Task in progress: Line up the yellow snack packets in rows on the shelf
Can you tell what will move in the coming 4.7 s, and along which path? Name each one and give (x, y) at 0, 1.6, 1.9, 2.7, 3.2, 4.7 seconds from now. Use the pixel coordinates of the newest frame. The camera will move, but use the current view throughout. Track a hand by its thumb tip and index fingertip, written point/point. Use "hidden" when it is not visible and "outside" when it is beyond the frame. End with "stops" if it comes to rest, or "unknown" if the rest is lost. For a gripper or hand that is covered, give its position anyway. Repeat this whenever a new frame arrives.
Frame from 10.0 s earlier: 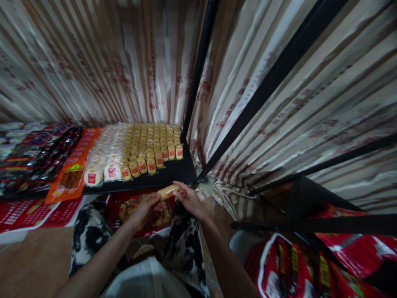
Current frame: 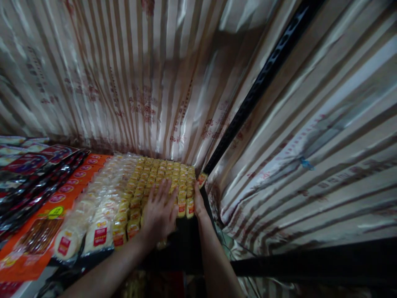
left hand: (176, 207)/(177, 190) (181, 179)/(180, 170) (144, 224)/(154, 209) (148, 282)/(160, 261) (157, 264)/(164, 242) (125, 256)/(129, 235)

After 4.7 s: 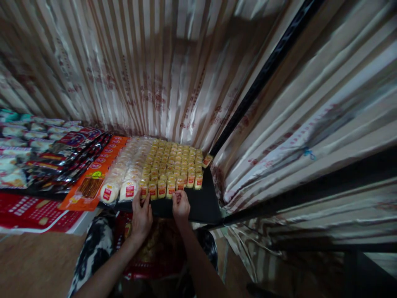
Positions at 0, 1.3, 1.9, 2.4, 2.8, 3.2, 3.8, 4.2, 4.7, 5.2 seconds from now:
yellow snack packet with red label: hidden hidden hidden hidden hidden hidden (173, 223) (190, 207) (190, 190) (188, 189)
left hand: (149, 204)/(151, 193) (148, 237)/(157, 229) unknown
right hand: (176, 194)/(175, 195) (160, 228)/(156, 227) unknown

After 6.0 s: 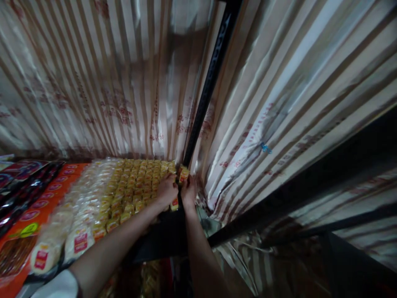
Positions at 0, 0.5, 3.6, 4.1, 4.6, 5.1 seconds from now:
left hand: (174, 185)/(180, 177) (170, 177)/(176, 173) (146, 278)/(151, 276) unknown
right hand: (186, 180)/(185, 174) (184, 178)/(184, 173) (145, 270)/(141, 265) unknown

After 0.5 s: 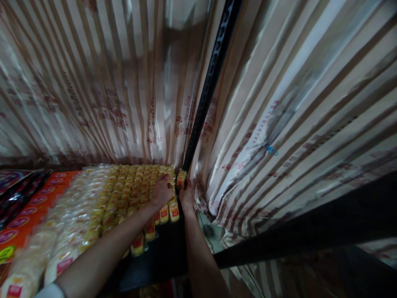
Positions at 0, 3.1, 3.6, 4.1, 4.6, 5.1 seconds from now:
left hand: (168, 185)/(175, 179) outside unknown
right hand: (184, 184)/(184, 178) (143, 294)/(137, 288) unknown

